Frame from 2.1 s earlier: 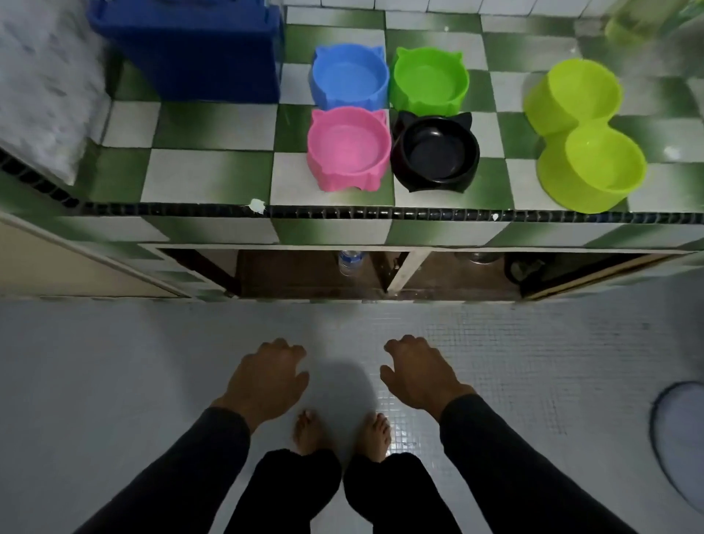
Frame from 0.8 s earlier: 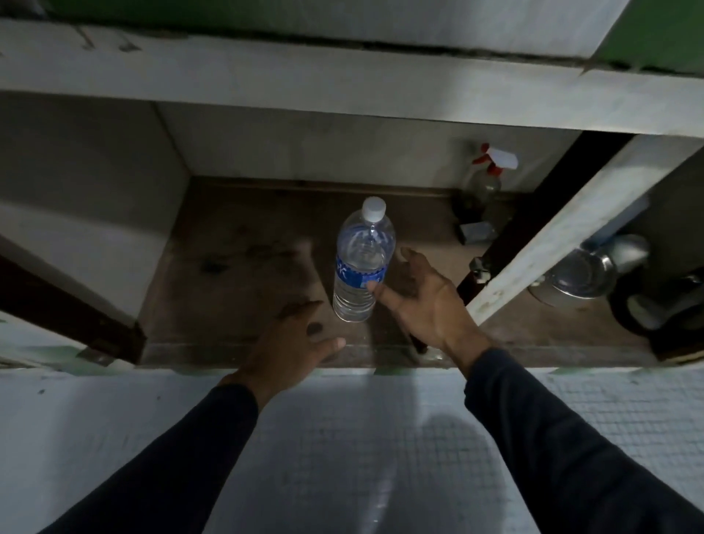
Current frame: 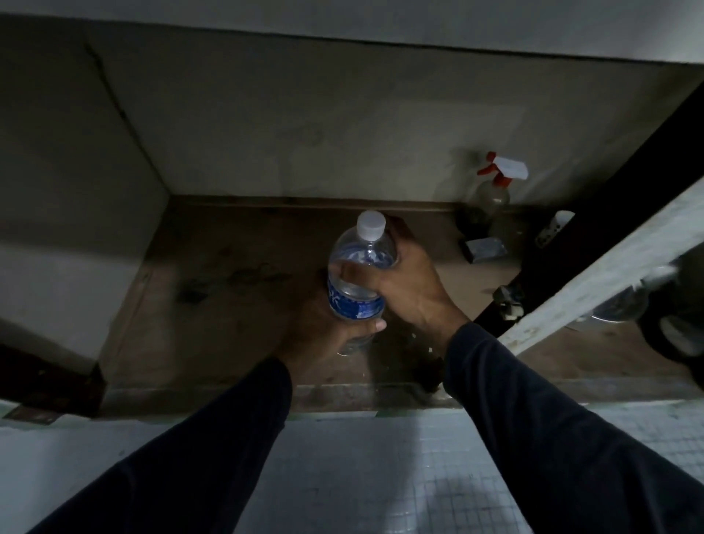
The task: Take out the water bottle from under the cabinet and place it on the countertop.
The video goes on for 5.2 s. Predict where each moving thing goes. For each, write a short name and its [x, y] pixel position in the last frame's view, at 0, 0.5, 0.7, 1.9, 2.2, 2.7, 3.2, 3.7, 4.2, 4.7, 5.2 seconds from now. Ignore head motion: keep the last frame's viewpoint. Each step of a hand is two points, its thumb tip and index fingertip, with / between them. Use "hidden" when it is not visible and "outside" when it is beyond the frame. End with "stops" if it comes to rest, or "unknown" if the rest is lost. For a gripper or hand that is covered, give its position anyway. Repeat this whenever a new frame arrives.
left hand: [386, 323]/[364, 271] [386, 320]/[359, 270] [388, 330]/[367, 286] outside unknown

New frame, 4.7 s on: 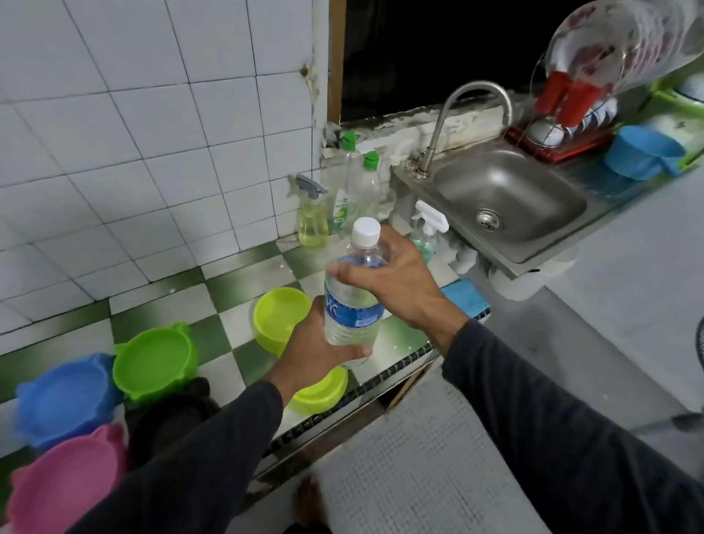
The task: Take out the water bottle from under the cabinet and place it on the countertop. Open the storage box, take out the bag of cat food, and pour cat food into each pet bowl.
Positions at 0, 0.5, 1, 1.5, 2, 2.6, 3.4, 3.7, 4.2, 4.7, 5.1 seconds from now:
left hand: [373, 349]/[346, 298] [364, 323]/[349, 284] [363, 316]/[347, 281] [360, 321]/[345, 286] [361, 322]/[346, 289] [358, 323]/[347, 288] [341, 307]/[329, 278] [332, 307]/[315, 277] [315, 371]/[289, 345] [198, 467]/[181, 451] outside
right hand: [330, 265]/[353, 246] [333, 251]/[352, 234] [336, 252]/[351, 234] [334, 262]/[348, 242] [338, 267]/[349, 245] [340, 275]/[351, 246] [358, 288]/[376, 254] [377, 313]/[386, 275] [382, 361]/[384, 323] [298, 432]/[300, 393] [117, 522]/[131, 467]

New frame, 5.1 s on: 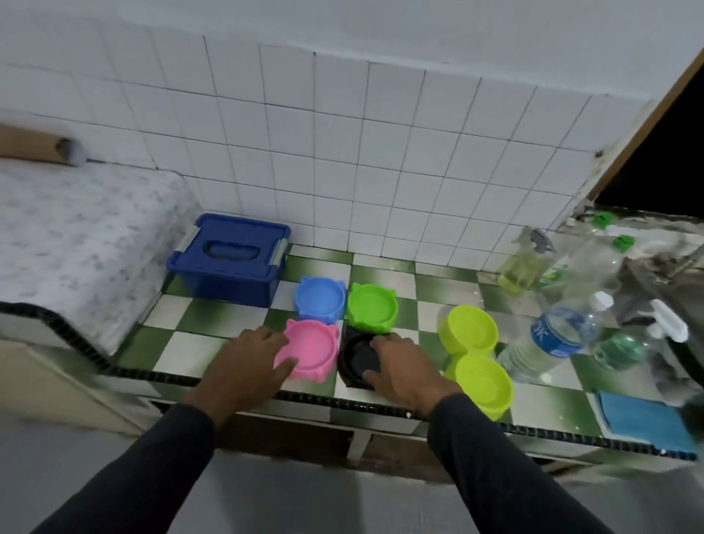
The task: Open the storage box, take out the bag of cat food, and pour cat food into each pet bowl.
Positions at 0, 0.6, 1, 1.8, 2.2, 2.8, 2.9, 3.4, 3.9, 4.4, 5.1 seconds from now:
blue storage box lid with handle: [231, 249] [231, 249] [231, 249] [243, 261] [247, 267] [252, 272] [253, 272] [255, 275] [256, 276] [258, 276] [200, 241]
left hand: [298, 356]/[289, 342] [180, 300]/[175, 292] [189, 265]/[183, 259] [193, 240]/[194, 230] [191, 238]/[196, 229] [184, 237]/[192, 234] [185, 238]/[192, 233] [183, 237]/[184, 229] [176, 237]/[180, 222] [180, 238]/[183, 226] [92, 195]/[100, 196]
right hand: [364, 373]/[374, 351] [248, 313]/[259, 297] [240, 280]/[255, 265] [239, 256]/[257, 243] [244, 251]/[258, 243] [269, 256]/[276, 244] [270, 255]/[275, 246] [274, 252]/[285, 243] [284, 255]/[292, 244] [273, 251]/[280, 237] [193, 199]/[197, 186]

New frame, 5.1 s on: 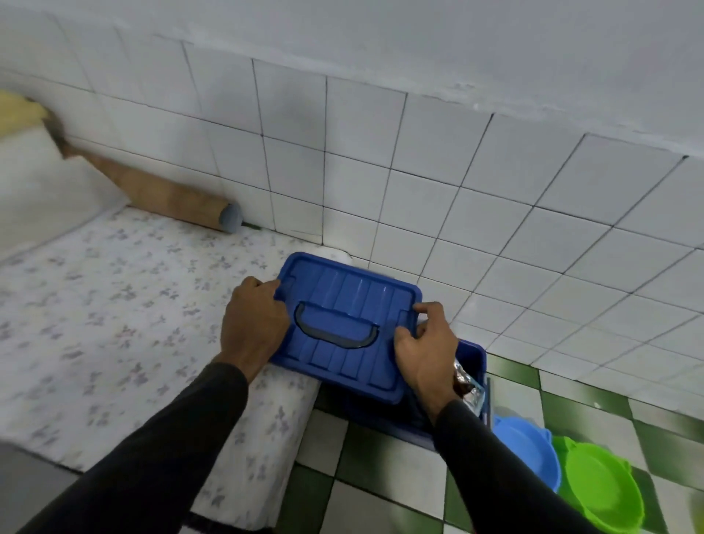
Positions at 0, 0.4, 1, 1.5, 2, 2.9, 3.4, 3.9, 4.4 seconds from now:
blue storage box lid with handle: [343, 324] [251, 306] [232, 309] [212, 310] stops
open light blue foil cat food bag: [469, 391] [469, 391] [469, 391] [469, 391] [469, 391] [452, 383] [444, 374] [447, 377] [448, 378]
left hand: [269, 302]/[275, 300] [165, 295]/[178, 292] [167, 290]/[159, 271] [292, 300]/[294, 283] [423, 336]/[424, 324] [441, 335]/[444, 348] [434, 334]/[440, 339] [426, 329]/[433, 335] [428, 327]/[435, 334]
right hand: [401, 327]/[411, 310] [286, 311]/[296, 296] [260, 311]/[270, 308] [353, 328]/[362, 317] [450, 381]/[456, 371] [442, 406]/[443, 401] [431, 405]/[439, 394] [443, 405]/[473, 379] [456, 402]/[456, 398]

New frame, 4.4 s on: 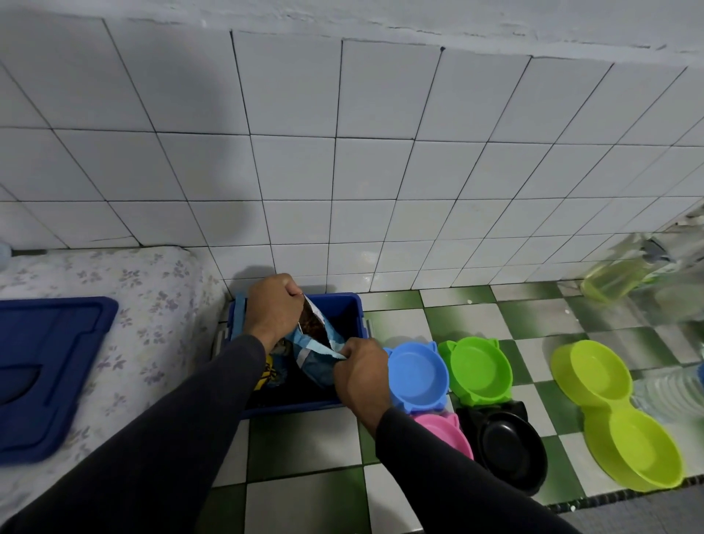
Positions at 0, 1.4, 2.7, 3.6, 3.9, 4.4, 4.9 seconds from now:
open light blue foil cat food bag: [317, 345] [379, 361] [518, 355] [493, 355] [490, 357] [486, 362] [482, 362]
left hand: [295, 296]/[302, 301] [344, 346]/[353, 318] [474, 370]/[473, 349] [470, 366]/[472, 353] [470, 371]/[473, 359] [475, 375]/[477, 365] [476, 375]/[479, 367]
right hand: [337, 360]/[338, 356] [411, 335]/[408, 334] [538, 331]/[521, 321] [496, 328]/[492, 318] [488, 333]/[484, 320] [476, 337]/[474, 326] [467, 337]/[467, 327]

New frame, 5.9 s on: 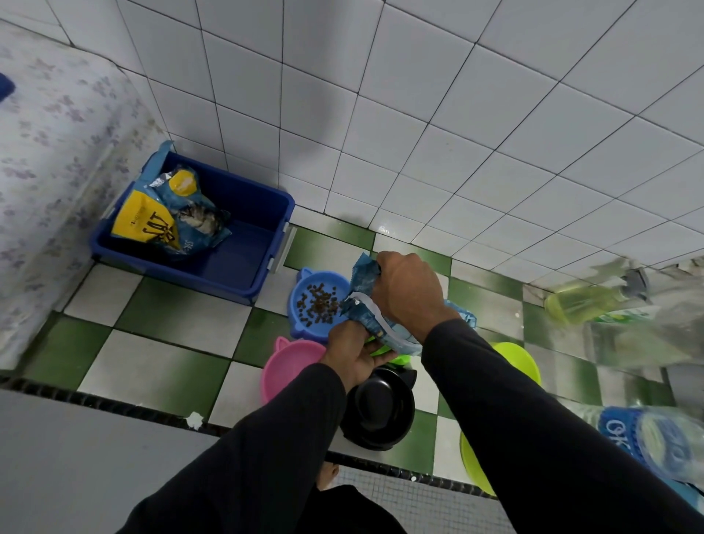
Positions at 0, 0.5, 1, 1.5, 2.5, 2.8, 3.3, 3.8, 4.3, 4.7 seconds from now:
open light blue foil cat food bag: [378, 308] [376, 308] [376, 308] [375, 308] [375, 308] [391, 309] [438, 320] [475, 339] stops
left hand: [376, 326]/[383, 318] [373, 326]/[381, 317] [371, 328]/[380, 319] [370, 328]/[381, 320] [369, 326]/[380, 318] [376, 324]/[381, 309] [412, 328]/[413, 305] [453, 364]/[454, 342] [462, 356]/[460, 346] [460, 355]/[469, 350]
right hand: [371, 274]/[381, 265] [371, 275]/[377, 267] [367, 276]/[375, 265] [369, 277]/[374, 267] [381, 277]/[384, 274] [410, 282]/[414, 286] [470, 299]/[464, 299] [508, 317]/[507, 321] [500, 319]/[503, 324] [477, 316]/[486, 317]

